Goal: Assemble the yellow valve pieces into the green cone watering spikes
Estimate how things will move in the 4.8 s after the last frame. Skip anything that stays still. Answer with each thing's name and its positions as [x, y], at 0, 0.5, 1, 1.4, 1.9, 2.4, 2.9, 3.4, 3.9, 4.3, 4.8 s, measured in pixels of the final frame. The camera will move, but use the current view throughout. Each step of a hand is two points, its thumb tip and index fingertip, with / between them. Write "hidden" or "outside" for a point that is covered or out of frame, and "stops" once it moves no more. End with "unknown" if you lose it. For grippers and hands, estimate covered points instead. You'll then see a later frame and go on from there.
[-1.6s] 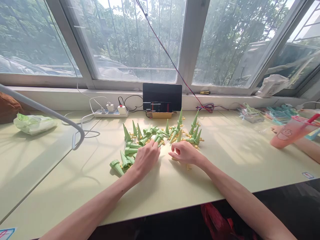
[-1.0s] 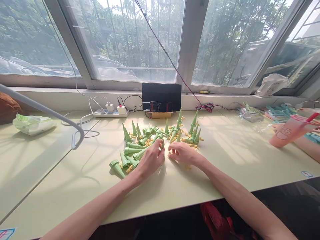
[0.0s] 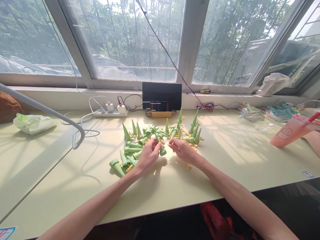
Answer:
green cone watering spike: [162, 149] [161, 148] [161, 147] [160, 146] [161, 146] [161, 146] [160, 145] [162, 140] [164, 139] stops
left hand: [163, 142]/[163, 145] [163, 142]/[163, 145] [162, 143]/[163, 140] [161, 147]/[163, 141] [161, 147]/[163, 140] [162, 148]/[164, 141] [160, 145]/[163, 139] [163, 145]/[164, 135] [166, 148]/[168, 140] [165, 148]/[168, 140] [166, 148]/[165, 135]
right hand: [170, 145]/[170, 148] [169, 147]/[166, 146] [169, 148]/[166, 144] [169, 149]/[165, 146] [169, 148]/[165, 145] [169, 148]/[165, 145] [168, 149]/[165, 143] [171, 144]/[168, 143] [172, 142]/[170, 144] [171, 143]/[173, 150] [173, 141]/[172, 145]

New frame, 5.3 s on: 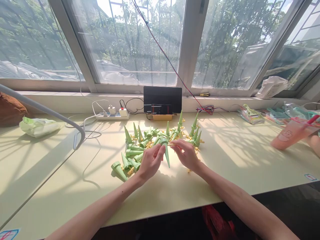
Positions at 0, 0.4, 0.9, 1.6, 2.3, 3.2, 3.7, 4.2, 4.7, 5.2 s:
yellow valve piece: [170, 145] [171, 145] [170, 147] [169, 146] [173, 148] [174, 147] [176, 153] [176, 155] [176, 153] [176, 152]
left hand: [165, 147]/[162, 159] [167, 149]/[164, 156] [168, 151]/[163, 153] [161, 142]/[166, 156] [167, 150]/[168, 156] [169, 151]/[170, 150] [171, 158]/[169, 157] [172, 161]/[171, 156] [172, 160]/[170, 157] [173, 157]/[173, 152]
right hand: [173, 146]/[169, 147] [173, 145]/[172, 150] [172, 145]/[174, 153] [172, 147]/[168, 148] [175, 148]/[171, 146] [176, 147]/[172, 148] [179, 154]/[176, 155] [179, 155]/[176, 155] [178, 153]/[177, 155] [178, 151]/[183, 157]

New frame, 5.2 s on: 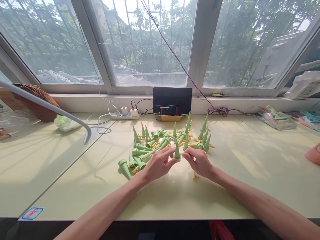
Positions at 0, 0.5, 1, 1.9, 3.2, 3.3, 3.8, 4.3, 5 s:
left hand: [178, 160]/[179, 155] [175, 155]/[177, 149] [172, 150]/[170, 157] [178, 159]/[174, 158] [174, 150]/[169, 167] [174, 150]/[168, 167] [177, 155]/[174, 160] [176, 156]/[182, 151] [177, 153]/[171, 162]
right hand: [184, 154]/[189, 161] [182, 155]/[183, 158] [185, 152]/[182, 152] [185, 154]/[184, 158] [183, 156]/[180, 157] [183, 156]/[180, 158] [183, 156]/[183, 160] [183, 155]/[184, 160] [184, 153]/[181, 153]

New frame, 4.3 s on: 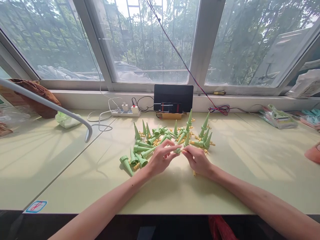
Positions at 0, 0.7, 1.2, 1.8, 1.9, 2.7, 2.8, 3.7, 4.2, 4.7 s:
left hand: [177, 153]/[183, 148] [178, 150]/[172, 159] [180, 155]/[175, 156] [179, 154]/[179, 150] [179, 153]/[179, 148] [176, 148]/[173, 161] [177, 149]/[173, 161] [178, 155]/[182, 149] [174, 144]/[174, 146] [178, 149]/[173, 160]
right hand: [184, 152]/[185, 157] [185, 150]/[182, 150] [185, 150]/[185, 155] [185, 151]/[185, 157] [185, 151]/[185, 157] [184, 152]/[182, 156] [184, 152]/[183, 156] [185, 151]/[186, 158] [186, 148]/[184, 151] [184, 151]/[182, 154]

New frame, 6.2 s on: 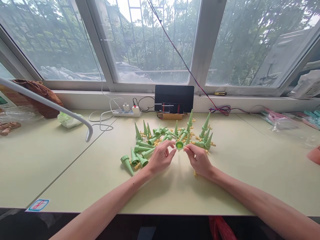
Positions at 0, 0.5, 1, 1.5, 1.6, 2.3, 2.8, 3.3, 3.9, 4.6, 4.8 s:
green cone watering spike: [179, 145] [175, 154] [177, 152] [178, 149] [178, 149] [177, 150] [178, 152] [179, 154] [178, 150] [178, 152] [179, 154]
left hand: [176, 149]/[176, 148] [176, 145]/[175, 163] [178, 150]/[175, 158] [181, 156]/[179, 153] [181, 157]/[180, 152] [173, 143]/[171, 158] [178, 148]/[174, 160] [182, 157]/[177, 153] [181, 154]/[179, 149] [177, 145]/[178, 161] [177, 148]/[177, 160]

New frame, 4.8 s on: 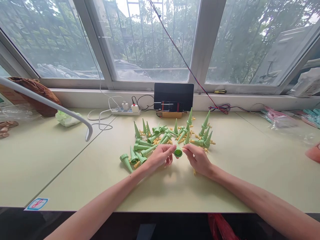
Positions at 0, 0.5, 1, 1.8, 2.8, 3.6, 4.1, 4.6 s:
green cone watering spike: [178, 152] [178, 147] [179, 146] [179, 151] [180, 143] [177, 151] [178, 149] [179, 145]
left hand: [177, 146]/[177, 158] [180, 154]/[181, 150] [178, 148]/[179, 144] [180, 152]/[175, 158] [177, 146]/[177, 147] [179, 149]/[175, 159] [180, 154]/[183, 150] [176, 144]/[176, 146]

